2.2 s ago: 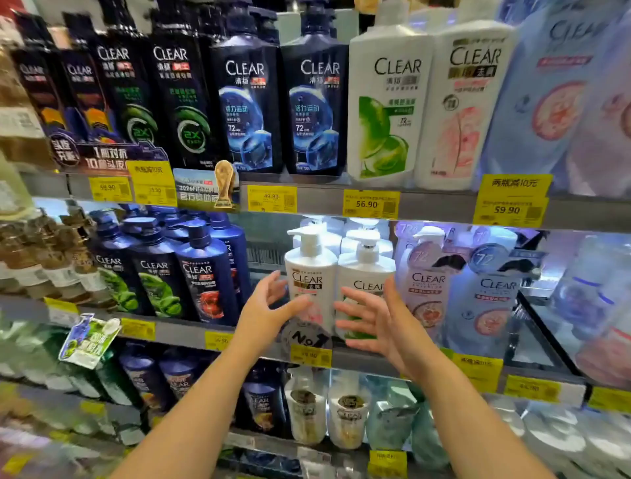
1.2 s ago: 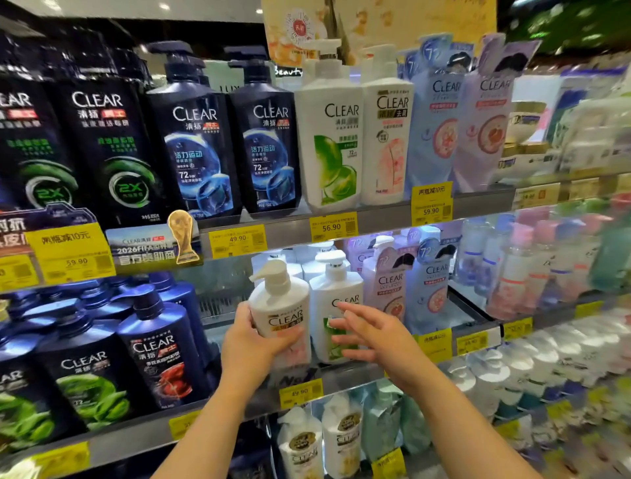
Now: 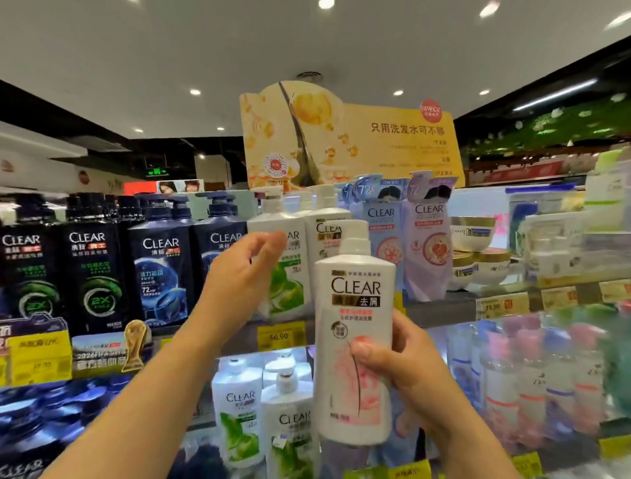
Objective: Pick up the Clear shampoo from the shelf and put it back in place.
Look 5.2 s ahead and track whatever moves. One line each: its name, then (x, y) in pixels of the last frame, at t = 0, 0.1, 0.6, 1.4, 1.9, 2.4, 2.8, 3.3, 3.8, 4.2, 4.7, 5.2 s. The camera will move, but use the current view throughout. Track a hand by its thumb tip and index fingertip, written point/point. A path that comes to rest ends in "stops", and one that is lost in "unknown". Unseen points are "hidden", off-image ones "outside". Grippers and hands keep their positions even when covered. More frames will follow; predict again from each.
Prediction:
white Clear pump bottle with pink flower: (354, 341) (363, 326) (369, 295) (334, 322) (301, 362) (298, 348) (301, 291) (267, 242) (275, 259) (278, 260) stops
white Clear pump bottle with green lime: (281, 259) (281, 259) (282, 261) (198, 340) (203, 439) (232, 441) (232, 432) stops
left hand: (283, 232)/(289, 242) (284, 212)/(270, 214) (307, 242)/(275, 215) (223, 341)/(201, 290) (218, 439)/(203, 395) (244, 435)/(230, 397) (215, 364)/(206, 354) (240, 232)/(255, 228) (260, 249)/(263, 244) (260, 251)/(267, 246) (272, 202)/(270, 202) (265, 199)/(252, 238)
right hand: (353, 355)/(351, 317) (364, 338)/(359, 306) (375, 305)/(363, 278) (328, 345)/(331, 307) (272, 401)/(301, 344) (282, 379)/(300, 331) (290, 314)/(302, 275) (264, 260)/(279, 203) (276, 273)/(294, 199) (283, 262)/(288, 211) (271, 229)/(280, 210) (289, 227)/(291, 215)

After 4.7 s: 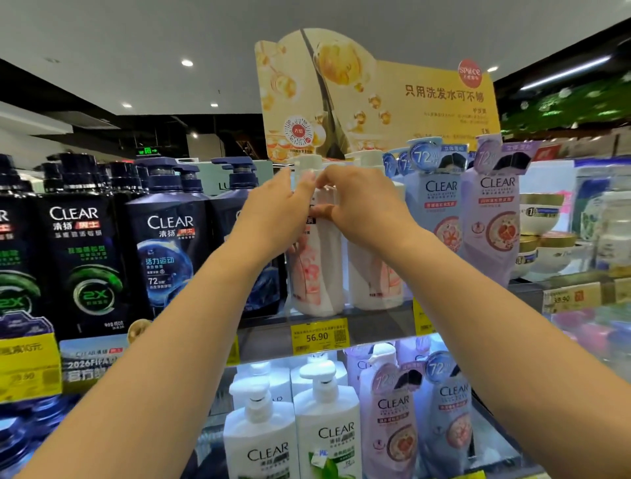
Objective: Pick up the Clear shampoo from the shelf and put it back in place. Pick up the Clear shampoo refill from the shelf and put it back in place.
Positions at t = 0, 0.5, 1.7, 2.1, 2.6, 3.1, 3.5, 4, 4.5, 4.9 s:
white Clear pump bottle with pink flower: (314, 249) (315, 249) (326, 243) stops
light blue Clear bottle: (447, 413) (447, 413) (455, 401) (457, 405) (505, 397) (585, 315) (630, 286) outside outside (545, 200)
lilac Clear bottle: (492, 215) (492, 215) (492, 215) (492, 215) (492, 215) (492, 215) (492, 215) (499, 223) (544, 214) (548, 265)
left hand: (315, 169)/(306, 171) (306, 164)/(287, 216) (490, 434)/(440, 379) (502, 393)/(421, 376) (529, 338)/(488, 337) (517, 192)/(490, 159) (537, 198)/(498, 140) (525, 193)/(461, 161) (582, 195)/(517, 197) (597, 236)/(517, 222)
right hand: (309, 205)/(318, 182) (332, 203)/(331, 188) (468, 403)/(471, 368) (459, 408)/(444, 373) (521, 410)/(492, 361) outside/(557, 278) outside/(607, 238) outside outside (558, 185)/(533, 167)

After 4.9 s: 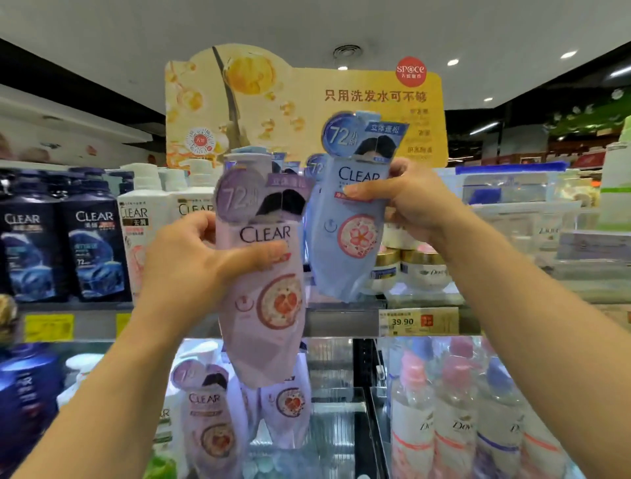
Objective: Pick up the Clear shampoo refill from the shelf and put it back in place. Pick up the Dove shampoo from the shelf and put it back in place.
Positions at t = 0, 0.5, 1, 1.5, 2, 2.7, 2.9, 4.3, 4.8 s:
light blue Clear bottle: (350, 209) (322, 224) (323, 241) stops
lilac Clear bottle: (261, 277) (281, 395) (288, 422) (280, 413) (270, 414) (268, 420) stops
pink Dove pump bottle: (412, 423) (412, 423) (412, 423) (412, 423) (412, 423) (412, 423) (412, 423) (416, 431) (525, 443)
blue Dove pump bottle: (499, 425) (499, 425) (499, 425) (499, 425) (499, 425) (499, 425) (499, 425) (509, 447) outside
left hand: (287, 250)/(254, 231) (302, 382)/(278, 349) (303, 416)/(278, 381) (271, 423)/(256, 375) (257, 439)/(246, 395) outside/(311, 473) outside/(357, 455) (440, 433)/(396, 399) (557, 453)/(517, 412)
right hand: (344, 194)/(351, 174) (312, 205)/(320, 195) (335, 364)/(336, 366) (270, 445)/(287, 411) (255, 439)/(283, 409) (332, 476)/(335, 465) (396, 473)/(393, 461) (507, 462)/(504, 404) outside

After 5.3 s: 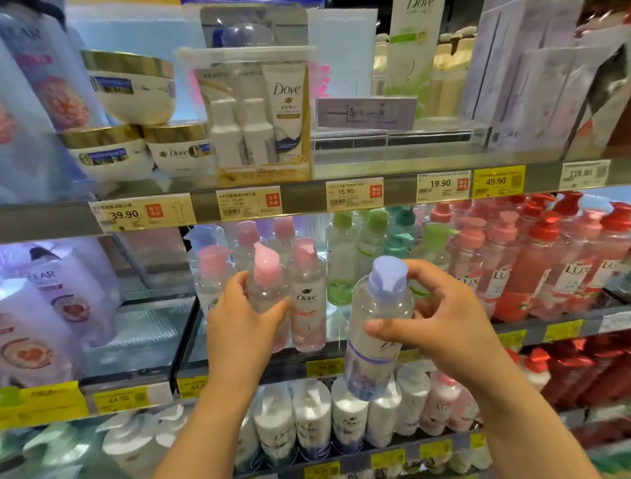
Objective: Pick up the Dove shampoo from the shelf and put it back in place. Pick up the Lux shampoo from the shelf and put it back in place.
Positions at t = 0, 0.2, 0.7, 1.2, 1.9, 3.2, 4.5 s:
blue Dove pump bottle: (378, 328) (388, 324) (345, 316) (230, 323) (166, 314) (202, 311) (201, 307)
left hand: (291, 297)/(248, 270) (291, 288)/(237, 264) (266, 283)/(237, 270) (169, 325)/(179, 311) (178, 333)/(162, 305) (219, 326)/(196, 301) (408, 311)/(377, 271)
right hand: (361, 330)/(372, 271) (373, 325)/(379, 272) (336, 316)/(338, 270) (212, 319)/(220, 259) (171, 323)/(172, 281) (311, 288)/(334, 259) (426, 269)/(463, 215)

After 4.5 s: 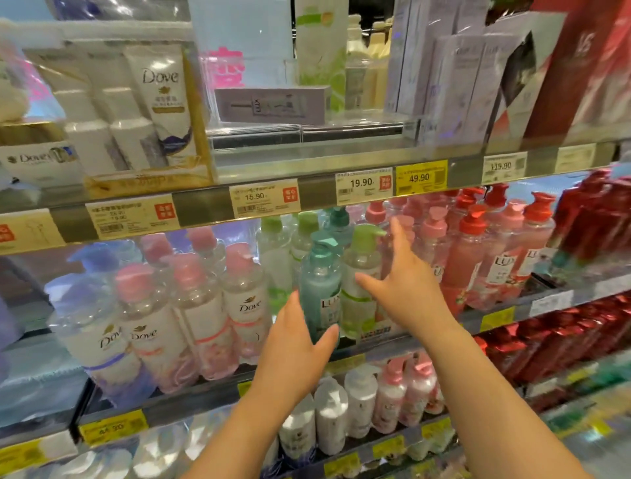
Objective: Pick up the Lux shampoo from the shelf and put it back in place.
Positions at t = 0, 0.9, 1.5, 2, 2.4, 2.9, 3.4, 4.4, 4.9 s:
green Dove pump bottle: (361, 281) (406, 272) (347, 278) (321, 288) (323, 283) stops
teal Lux pump bottle: (321, 291) (348, 286) (355, 282) (363, 277) stops
green Dove pump bottle: (321, 44) (321, 44) (321, 44) (321, 44) (321, 44) (321, 44) (326, 7) (299, 219) (286, 286)
left hand: (338, 321)/(306, 279) (351, 320)/(336, 293) (306, 325)/(310, 304) (305, 326)/(301, 297) (317, 332)/(311, 299) (311, 287)/(314, 262) (296, 189)/(301, 166) (272, 194)/(274, 148) (298, 274)/(284, 258)
right hand: (355, 274)/(391, 214) (391, 277)/(412, 222) (332, 284)/(347, 232) (303, 279)/(323, 254) (316, 267)/(342, 224) (328, 8)/outside (293, 8)/outside (283, 246)/(307, 174) (270, 308)/(283, 252)

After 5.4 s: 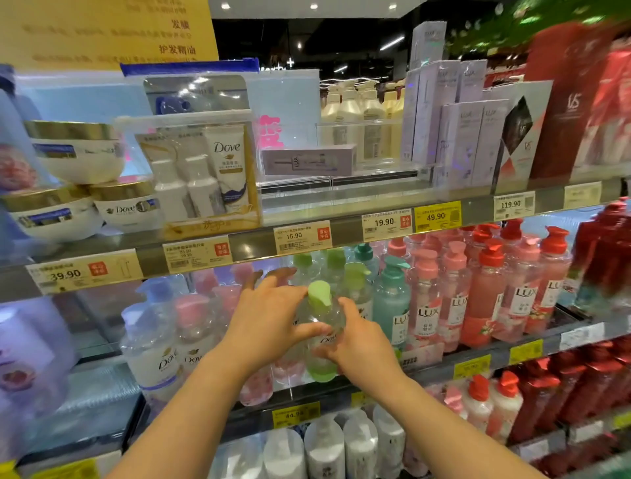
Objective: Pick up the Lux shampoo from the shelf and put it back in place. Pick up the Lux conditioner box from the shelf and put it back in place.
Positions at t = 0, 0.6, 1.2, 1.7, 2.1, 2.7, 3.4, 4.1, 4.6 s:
green Dove pump bottle: (320, 332) (318, 318) (318, 318) (318, 318) (318, 318) hidden hidden hidden hidden
slim lilac Lux box: (308, 161) (308, 161) (309, 163) (334, 164) (372, 141) (367, 56) (394, 77) (405, 71) (471, 20)
left hand: (335, 325)/(321, 292) (324, 303)/(306, 280) (324, 244)/(328, 233) (328, 180)/(316, 172) (368, 121)/(360, 112) (382, 39)/(359, 24) (401, 61)/(388, 47) (410, 59)/(397, 58) outside
right hand: (310, 347)/(335, 295) (326, 327)/(341, 279) (325, 141)/(335, 108) (353, 168)/(357, 158) (391, 163)/(394, 148) (497, 74)/(504, 45) (537, 59)/(555, 33) (511, 92)/(517, 74) (556, 139)/(559, 123)

